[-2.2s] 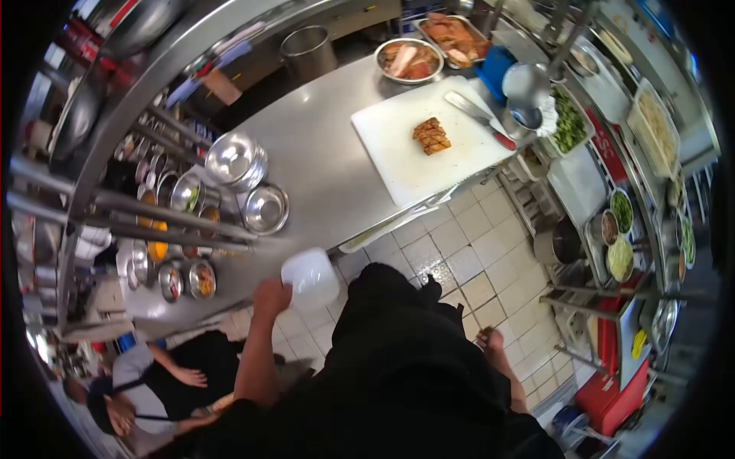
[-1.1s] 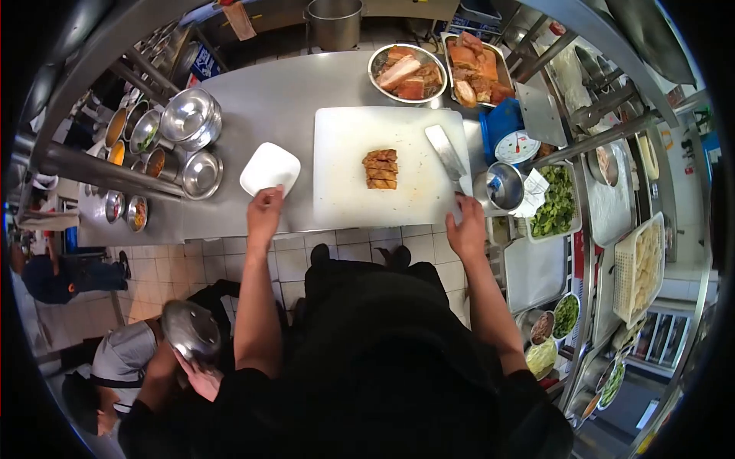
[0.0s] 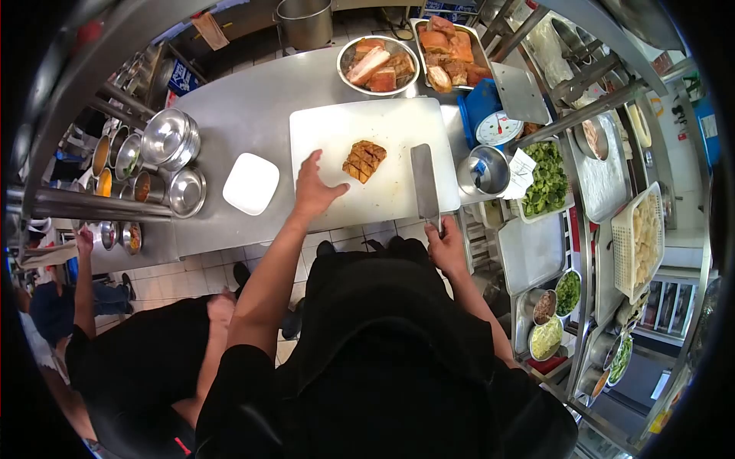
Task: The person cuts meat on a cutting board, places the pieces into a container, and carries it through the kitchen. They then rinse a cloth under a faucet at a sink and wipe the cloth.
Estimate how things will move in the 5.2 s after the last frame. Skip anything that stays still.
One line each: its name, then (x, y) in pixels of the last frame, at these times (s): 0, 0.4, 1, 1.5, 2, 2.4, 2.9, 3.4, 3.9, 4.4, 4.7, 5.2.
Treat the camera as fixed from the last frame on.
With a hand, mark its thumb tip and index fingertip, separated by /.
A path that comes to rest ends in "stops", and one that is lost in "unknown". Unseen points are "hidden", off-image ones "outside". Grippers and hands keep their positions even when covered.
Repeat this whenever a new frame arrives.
red-handled cleaver: (426, 189) (423, 185) (403, 185) (353, 174) (344, 175) (357, 187) (370, 195) (363, 175) (358, 171) (355, 166) (359, 171) (406, 217)
browned pork belly block: (364, 161) (361, 159) (359, 160) (351, 170) (348, 169) (347, 167) (351, 165) (354, 166) stops
left hand: (347, 187)/(318, 150) (359, 185)/(337, 148) (356, 182)/(338, 154) (346, 198)/(328, 166) (341, 196)/(330, 176) (344, 193)/(332, 171) (325, 214)/(305, 193) (342, 186)/(340, 173) (347, 189)/(342, 170) (347, 189)/(342, 169) (347, 193)/(340, 172) (302, 220)/(292, 219)
right hand: (429, 228)/(431, 228) (435, 216)/(443, 215) (412, 215)/(419, 213) (371, 209)/(379, 205) (360, 208)/(369, 203) (377, 223)/(381, 213) (386, 232)/(393, 225) (378, 210)/(386, 205) (375, 206)/(382, 200) (369, 198)/(375, 193) (375, 203)/(380, 194) (417, 252)/(425, 249)

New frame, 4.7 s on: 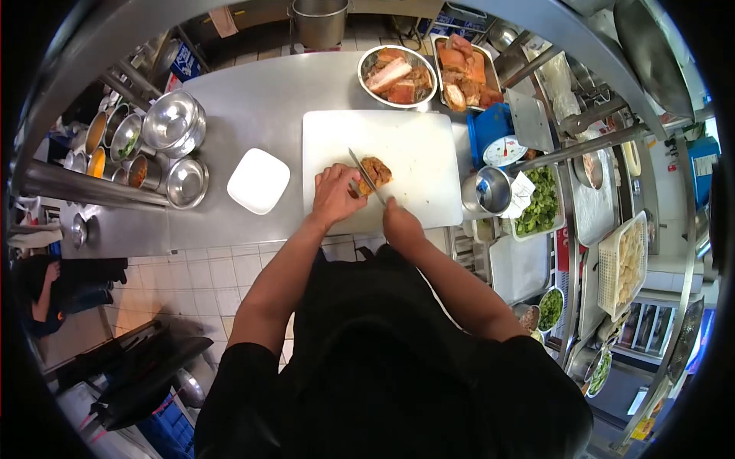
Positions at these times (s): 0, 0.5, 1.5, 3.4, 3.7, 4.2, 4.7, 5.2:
red-handled cleaver: (369, 179) (412, 228) (427, 175) stops
left hand: (360, 201)/(356, 180) (316, 225)/(305, 223) (243, 279)/(243, 274) (289, 312)/(285, 315) (280, 287)/(279, 296) (321, 227)/(318, 237) (353, 219)/(347, 226) (356, 295)/(349, 297)
right hand: (386, 213)/(391, 204) (424, 264)/(432, 261) (432, 217)/(439, 202) (428, 293)/(429, 293) (426, 291)/(426, 294) (423, 298)/(421, 300) (460, 399)/(461, 397) (501, 427)/(499, 432)

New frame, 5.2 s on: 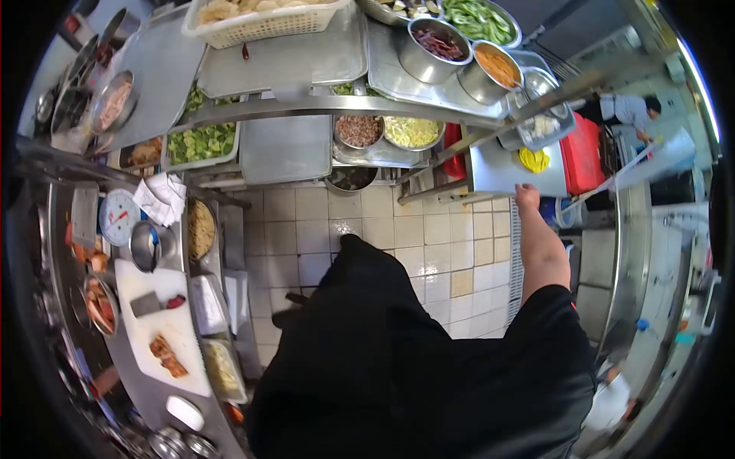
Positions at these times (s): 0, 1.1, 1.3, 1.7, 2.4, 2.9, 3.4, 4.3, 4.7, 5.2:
red-handled cleaver: (155, 304) (155, 304) (155, 304) (155, 304) (155, 304) (155, 304) (153, 302) (157, 346) (159, 344) (172, 335)
yellow cloth: (533, 158) (497, 175) (397, 214) (219, 392) outside (213, 440) stops
left hand: (267, 358)/(271, 362) (271, 358)/(267, 358) (254, 343)/(248, 338) (228, 394)/(215, 388) outside (223, 441)/(221, 443) (178, 409)/(172, 419) (165, 367)/(154, 366) (164, 365)/(154, 365) (159, 370)/(147, 371)
right hand: (516, 184)/(524, 185) (494, 182)/(500, 175) (409, 223)/(414, 210) (227, 381)/(217, 377) (212, 384)/(211, 378) (197, 332)/(197, 325) (167, 316)/(158, 309) (161, 356)/(159, 349) (166, 352)/(164, 345) (179, 340)/(178, 333)

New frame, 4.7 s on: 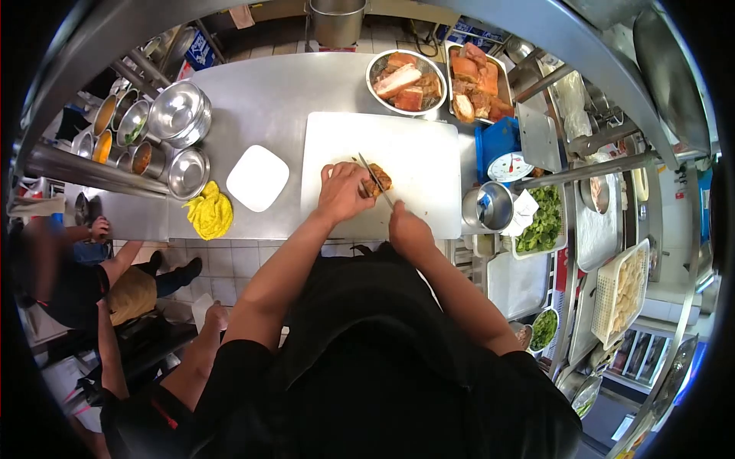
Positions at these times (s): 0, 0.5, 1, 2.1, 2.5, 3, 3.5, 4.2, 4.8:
red-handled cleaver: (378, 182) (390, 205) (434, 242) (442, 220) (436, 201) (436, 219) (398, 222) (397, 222) (404, 221)
browned pork belly block: (376, 180) (376, 178) hidden (435, 179) stops
pork belly slice: (355, 190) (355, 190) (355, 190) (355, 190) (355, 190) (355, 190) (364, 192) (387, 176) (387, 176)
left hand: (369, 201)/(364, 179) (369, 197)/(360, 170) (398, 186)/(388, 170) (389, 186)/(360, 151) (349, 186)/(328, 161) (338, 201)/(320, 173) (368, 209)/(366, 169) (331, 211)/(347, 182) (222, 222)/(207, 209)
right hand: (395, 216)/(400, 213) (409, 238)/(416, 237) (443, 272)/(450, 275) (448, 252)/(453, 254) (441, 238)/(446, 239) (444, 254)/(449, 255) (417, 255)/(422, 256) (418, 249)/(424, 251) (421, 252)/(428, 256)

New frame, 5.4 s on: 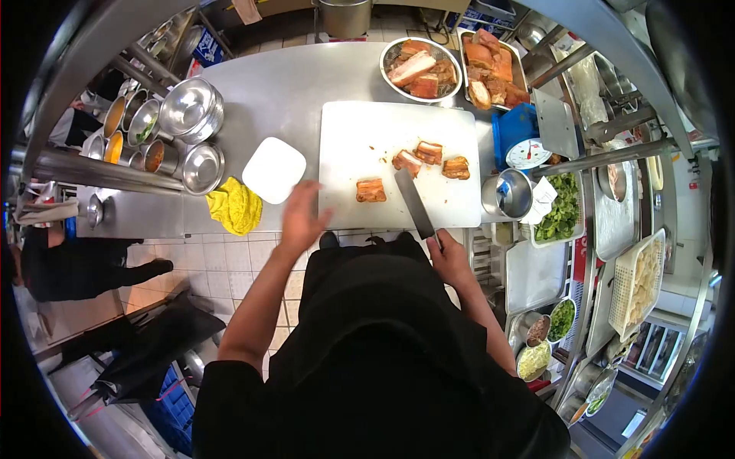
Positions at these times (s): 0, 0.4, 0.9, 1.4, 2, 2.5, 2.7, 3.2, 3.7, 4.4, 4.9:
red-handled cleaver: (416, 207) (393, 189) (373, 180) (373, 180) (374, 183) (379, 192) (371, 176) (386, 172) (387, 181) (417, 210) (394, 205)
pork belly slice: (370, 190) (377, 192) (376, 193) (377, 193) (378, 193) (378, 194) (376, 193) (386, 192) (385, 193) (384, 193) (368, 192)
left hand: (324, 207)/(315, 187) (376, 205)/(373, 187) (374, 206)/(371, 190) (375, 206)/(372, 192) (374, 211)/(368, 191) (373, 208)/(368, 193) (374, 209)/(369, 192) (387, 202)/(383, 185) (387, 201)/(382, 188) (385, 209)/(374, 180) (375, 207)/(363, 177)
right hand: (430, 240)/(434, 240) (408, 222)/(414, 222) (391, 211)/(398, 209) (393, 216)/(398, 214) (391, 216)/(398, 214) (395, 224)/(401, 222) (389, 208)/(395, 206) (403, 205)/(411, 203) (404, 212)/(410, 211) (432, 241)/(439, 239) (412, 233)/(419, 231)

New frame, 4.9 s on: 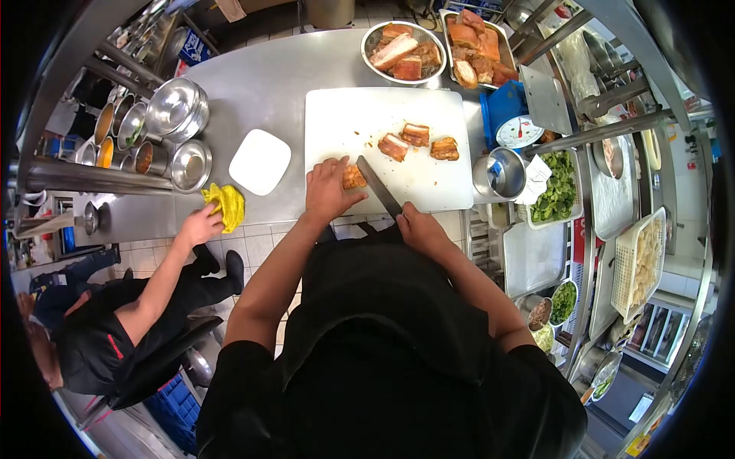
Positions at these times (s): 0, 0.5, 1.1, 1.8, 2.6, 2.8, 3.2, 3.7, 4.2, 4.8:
red-handled cleaver: (380, 189) (438, 185) (400, 155) (392, 156) (399, 175) (387, 158) (405, 150) (409, 164) (445, 180) (453, 182)
pork belly slice: (393, 147) (393, 147) (390, 165) (396, 165) (396, 164) (397, 163) (400, 166) (402, 166) (406, 163) (388, 179)
left hand: (361, 192)/(347, 162) (382, 168)/(380, 130) (394, 180)/(388, 154) (392, 178)/(388, 161) (387, 182)/(382, 169) (388, 182)/(384, 167) (402, 179)/(397, 156) (402, 176)/(397, 165) (417, 170)/(402, 143) (417, 150)/(412, 116)
right hand: (401, 217)/(408, 215) (449, 218)/(455, 218) (416, 191)/(423, 190) (409, 190)/(414, 186) (418, 205)/(422, 202) (402, 191)/(409, 189) (422, 181)/(429, 178) (427, 194)/(433, 194) (453, 215)/(459, 212) (459, 212)/(465, 213)

